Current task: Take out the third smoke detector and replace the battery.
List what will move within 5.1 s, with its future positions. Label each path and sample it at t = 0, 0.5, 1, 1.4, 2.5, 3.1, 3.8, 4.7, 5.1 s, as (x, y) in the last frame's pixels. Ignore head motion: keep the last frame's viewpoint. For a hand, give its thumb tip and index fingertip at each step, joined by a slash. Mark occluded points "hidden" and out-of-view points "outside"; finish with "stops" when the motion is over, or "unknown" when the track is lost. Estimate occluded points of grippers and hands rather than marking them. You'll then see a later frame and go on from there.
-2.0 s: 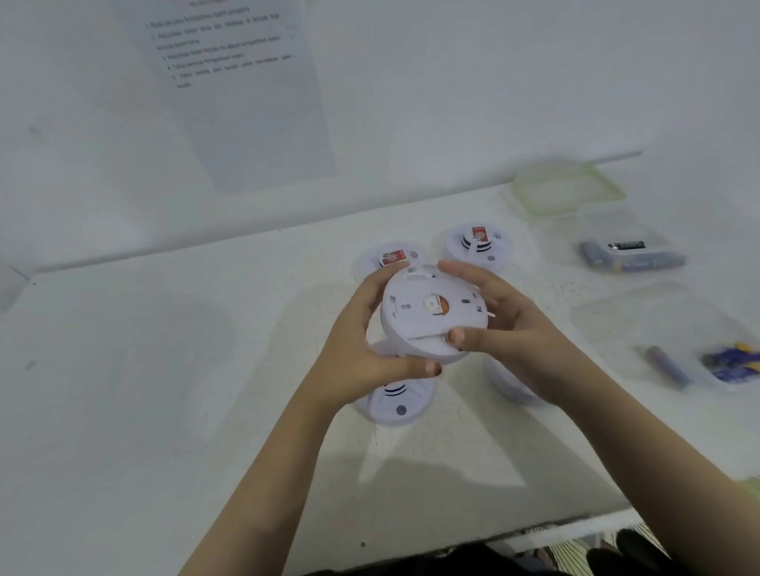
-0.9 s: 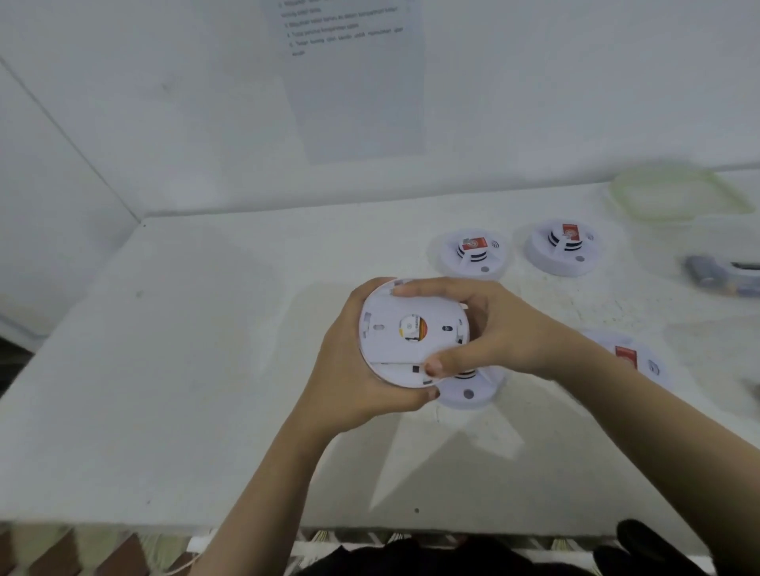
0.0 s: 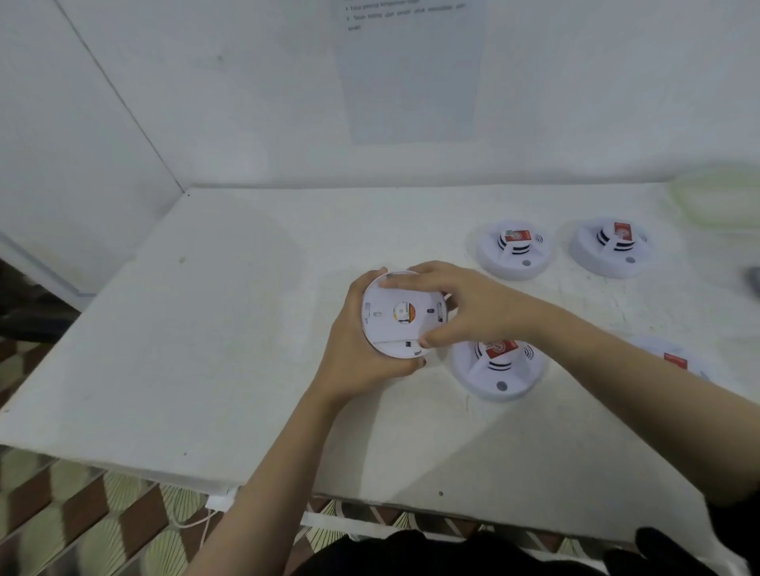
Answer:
white round smoke detector: (404, 315) (410, 288) (412, 271) (410, 271) (410, 273) (407, 274) (408, 278) (401, 258) (475, 239)
white oblong mounting plate: (404, 312) (410, 287) (413, 272) (411, 272) (412, 274) (411, 273) (412, 280) (457, 301) (457, 301)
red AA battery: hidden hidden hidden hidden hidden hidden hidden (421, 255) (503, 238)
red AA battery: hidden hidden hidden hidden hidden hidden hidden (411, 256) (492, 238)
left hand: (422, 357)/(386, 271) (425, 325)/(401, 255) (425, 309)/(400, 242) (425, 303)/(404, 241) (424, 300)/(413, 259) (418, 303)/(407, 257) (425, 300)/(412, 256) (427, 292)/(387, 233) (500, 285)/(465, 197)
right hand: (417, 341)/(378, 280) (423, 305)/(385, 256) (412, 296)/(387, 242) (410, 294)/(382, 242) (419, 286)/(389, 240) (414, 294)/(382, 250) (410, 303)/(382, 261) (462, 282)/(440, 240) (508, 244)/(505, 213)

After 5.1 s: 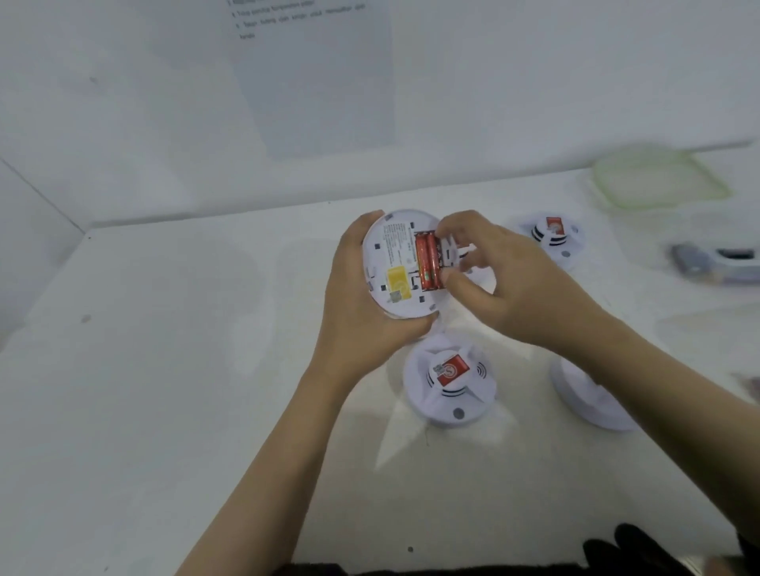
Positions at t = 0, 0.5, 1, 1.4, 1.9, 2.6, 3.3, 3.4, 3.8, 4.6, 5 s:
white round smoke detector: (406, 264) (538, 267) (682, 283) outside outside outside outside outside outside (752, 211) (749, 206)
red AA battery: (435, 260) (556, 267) (705, 284) outside outside stops
red AA battery: (424, 262) (554, 268) (698, 285) outside outside outside outside outside outside stops
black AA battery: (736, 253) (736, 253) (736, 253) (736, 253) (736, 253) (736, 253) (736, 253) (736, 253) (736, 253) (727, 246) outside
left hand: (441, 308)/(388, 220) (568, 314)/(530, 210) (707, 337)/(677, 224) outside outside outside outside outside outside outside/(734, 165) outside/(718, 162)
right hand: (441, 267)/(433, 233) (556, 273)/(564, 240) (699, 288)/(729, 261) outside outside outside outside outside outside (745, 243)/(713, 232) outside

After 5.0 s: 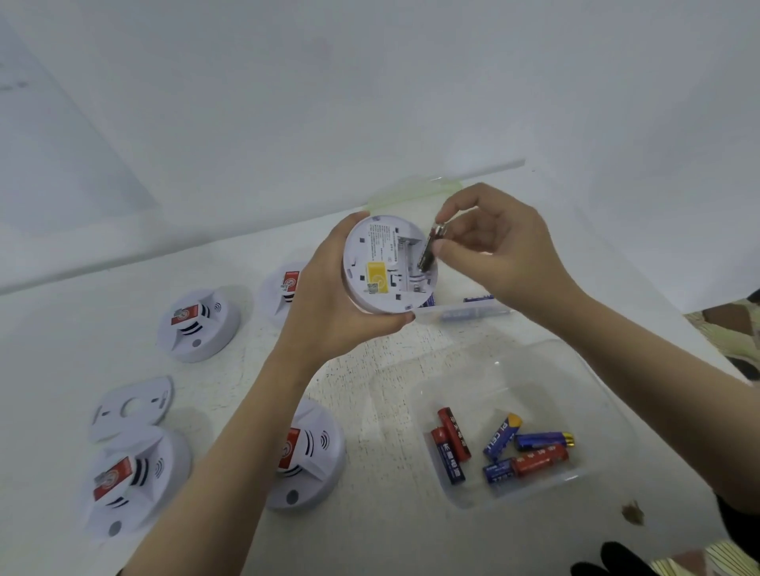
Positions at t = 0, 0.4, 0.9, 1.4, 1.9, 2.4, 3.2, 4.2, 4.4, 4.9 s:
white round smoke detector: (389, 264) (404, 264) (396, 260) (377, 242) (365, 251) (357, 259) (380, 267) (378, 317) (349, 334) (194, 370)
black AA battery: (431, 247) (434, 264) (428, 258) (404, 240) (389, 247) (381, 254) (411, 255) (413, 310) (385, 326) (226, 357)
black AA battery: hidden hidden hidden (417, 306) (417, 306) (422, 309) (404, 291) (402, 436) (332, 459) outside
left hand: (415, 309)/(370, 218) (430, 307)/(397, 215) (429, 304)/(394, 216) (412, 285)/(357, 196) (395, 293)/(345, 214) (391, 297)/(340, 217) (415, 314)/(367, 225) (414, 372)/(352, 264) (388, 391)/(323, 284) (246, 423)/(163, 327)
right hand: (437, 245)/(440, 223) (440, 249)/(430, 233) (447, 250)/(423, 237) (485, 245)/(457, 242) (431, 291)/(416, 278) (424, 309)/(426, 293) (419, 292)/(414, 287) (398, 354)/(380, 258) (375, 369)/(348, 276) (221, 402)/(192, 310)

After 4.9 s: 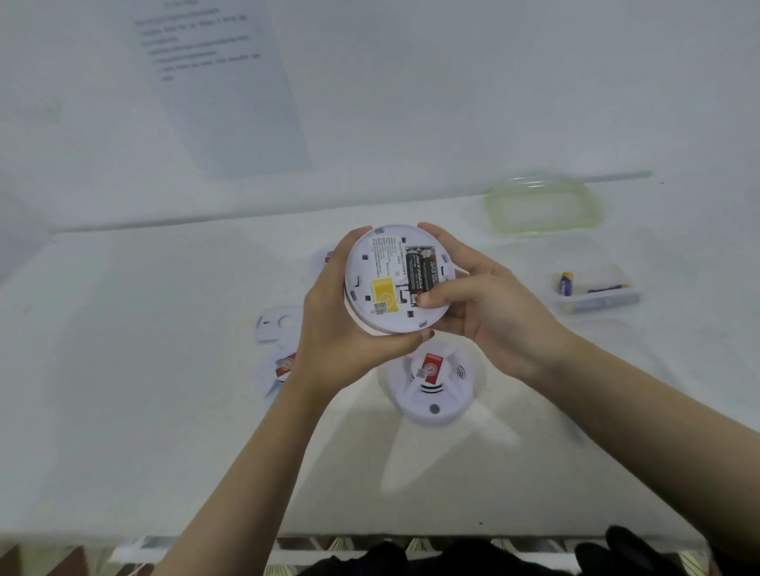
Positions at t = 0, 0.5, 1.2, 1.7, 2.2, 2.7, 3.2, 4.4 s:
white round smoke detector: (399, 278) (198, 322) (161, 325) (186, 323) (172, 322) (168, 323) (158, 324) (170, 322)
white oblong mounting plate: (281, 323) (278, 320) (273, 315) (182, 316) (189, 319) (189, 320) (186, 321) (179, 319)
black AA battery: (429, 271) (227, 315) (182, 320) hidden hidden hidden hidden hidden
black AA battery: (414, 274) (98, 326) (48, 330) hidden hidden hidden hidden hidden
left hand: (427, 329)/(384, 240) (228, 365)/(181, 280) (174, 369)/(155, 295) (203, 363)/(185, 301) (197, 358)/(161, 294) (194, 361)/(159, 296) (193, 357)/(143, 295) (199, 357)/(167, 290)
right hand: (419, 305)/(406, 231) (252, 281)/(229, 279) (257, 333)/(256, 293) (165, 337)/(155, 296) (176, 339)/(163, 302) (171, 338)/(159, 297) (168, 338)/(171, 303) (131, 339)/(163, 284)

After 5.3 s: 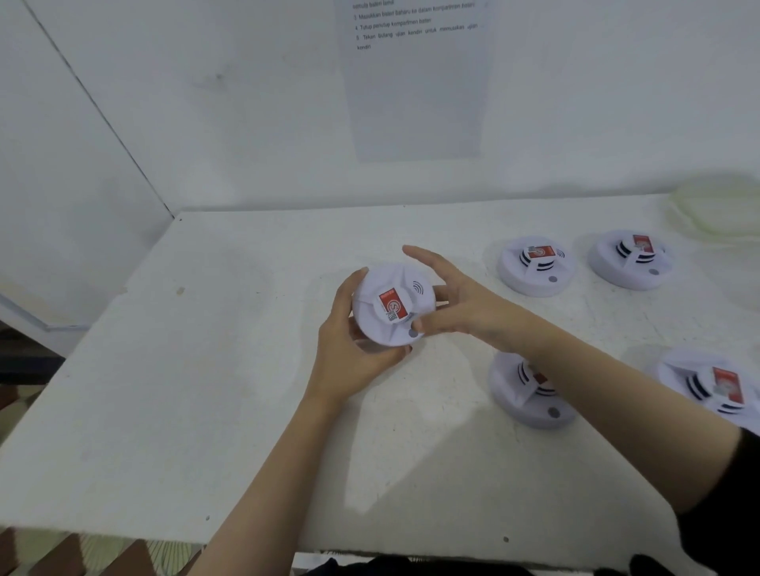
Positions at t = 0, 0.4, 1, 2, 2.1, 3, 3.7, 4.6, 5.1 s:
left hand: (415, 335)/(370, 271) (409, 344)/(371, 277) (413, 343)/(374, 276) (413, 340)/(374, 275) (412, 340)/(371, 276) (404, 334)/(367, 268) (407, 334)/(365, 267) (401, 348)/(366, 283) (398, 341)/(366, 281)
right hand: (414, 326)/(400, 255) (418, 335)/(403, 266) (418, 337)/(405, 270) (417, 338)/(405, 271) (417, 339)/(405, 271) (422, 326)/(405, 268) (424, 324)/(406, 268) (421, 324)/(412, 275) (422, 322)/(417, 275)

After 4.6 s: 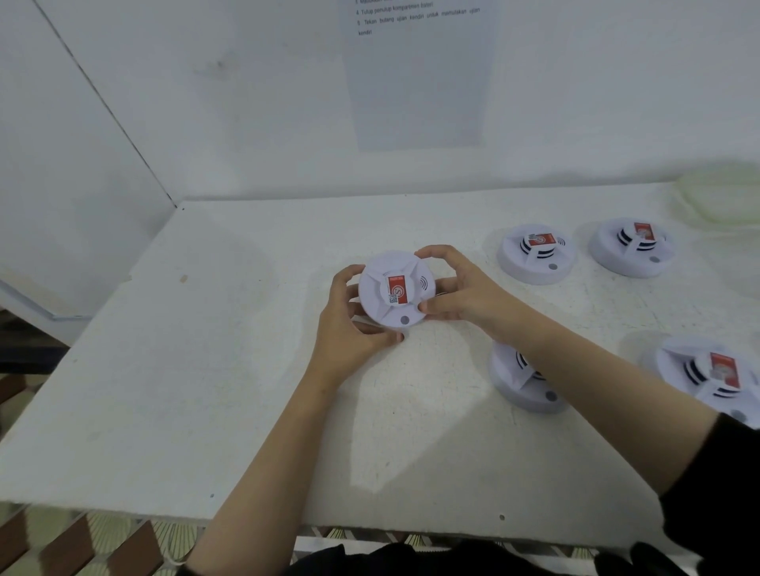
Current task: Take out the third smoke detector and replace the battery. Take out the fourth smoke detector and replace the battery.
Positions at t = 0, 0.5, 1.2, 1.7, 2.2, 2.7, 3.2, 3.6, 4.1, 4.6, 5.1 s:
white round smoke detector: (395, 290) (397, 287) (428, 280) (431, 280) (440, 285) stops
white round smoke detector: (537, 253) (537, 253) (537, 253) (539, 247) (538, 236) (543, 278) (543, 311) (543, 318) (537, 341) (528, 343) (523, 325)
white oblong mounting plate: hidden hidden hidden hidden (520, 233) (537, 267) (538, 298) (535, 309) (534, 331) (529, 335) (561, 285)
left hand: (401, 334)/(367, 270) (398, 327)/(366, 268) (436, 310)/(418, 268) (436, 305)/(416, 266) (483, 298)/(438, 235) (525, 315)/(496, 250) (546, 373)/(502, 271) (536, 376)/(508, 270) (521, 396)/(520, 304) (519, 395)/(520, 297) (518, 381)/(513, 290)
right hand: (421, 310)/(412, 262) (422, 308)/(417, 262) (446, 290)/(444, 263) (499, 262)/(514, 219) (555, 207)/(531, 202) (570, 265)/(543, 229) (543, 330)/(540, 264) (535, 354)/(524, 270) (545, 376)/(508, 306) (543, 367)/(516, 296) (575, 323)/(548, 262)

